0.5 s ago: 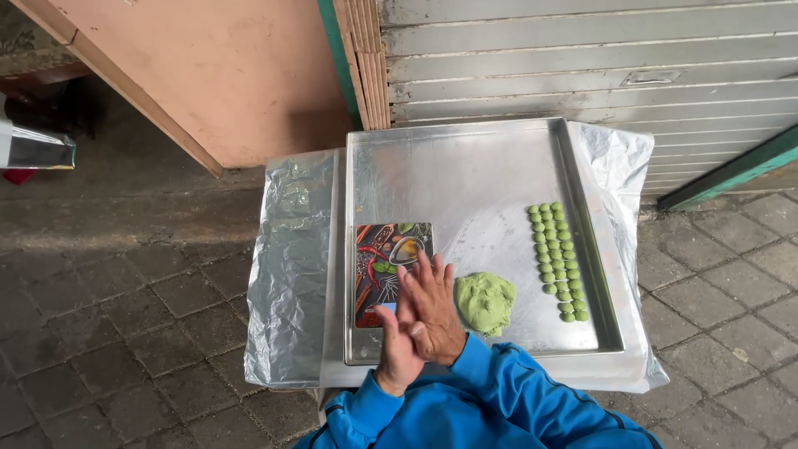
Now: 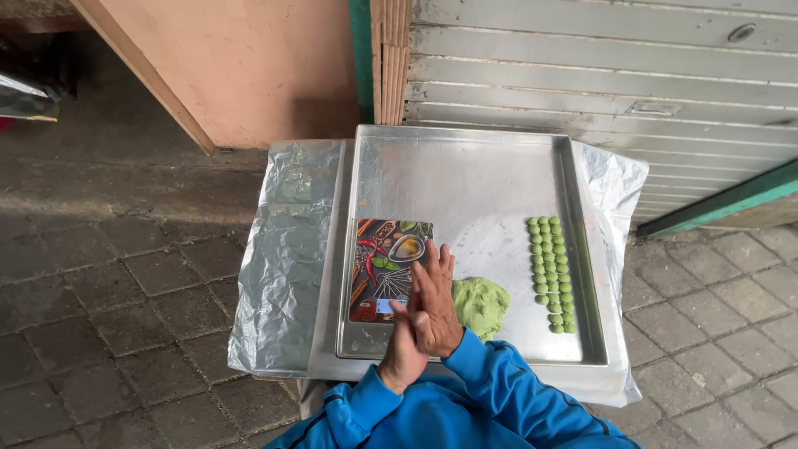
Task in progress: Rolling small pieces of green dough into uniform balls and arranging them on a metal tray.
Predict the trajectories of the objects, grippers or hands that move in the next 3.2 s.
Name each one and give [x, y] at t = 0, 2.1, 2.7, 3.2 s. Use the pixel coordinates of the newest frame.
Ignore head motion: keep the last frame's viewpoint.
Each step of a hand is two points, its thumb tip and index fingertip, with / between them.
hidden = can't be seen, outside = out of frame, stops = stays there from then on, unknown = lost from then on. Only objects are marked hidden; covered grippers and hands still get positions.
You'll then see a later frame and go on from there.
small green dough ball: [419, 327] [408, 342] [397, 346] [394, 342]
left hand: [403, 311]/[428, 272] [391, 293]/[400, 271] [389, 306]/[397, 260] [368, 290]/[389, 247]
right hand: [416, 321]/[414, 269] [407, 337]/[402, 278] [397, 367]/[383, 305] [395, 361]/[383, 301]

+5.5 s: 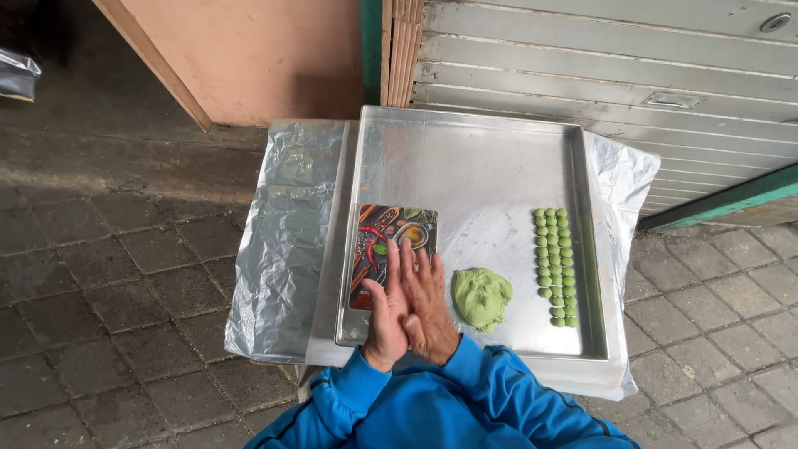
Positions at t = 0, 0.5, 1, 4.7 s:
small green dough ball: [405, 326] [413, 325] [419, 327] [468, 341]
left hand: [365, 282]/[393, 239] [376, 290]/[411, 252] [388, 292]/[426, 261] [437, 309]/[471, 278]
right hand: [404, 320]/[401, 267] [413, 312]/[411, 261] [420, 314]/[422, 264] [477, 330]/[483, 279]

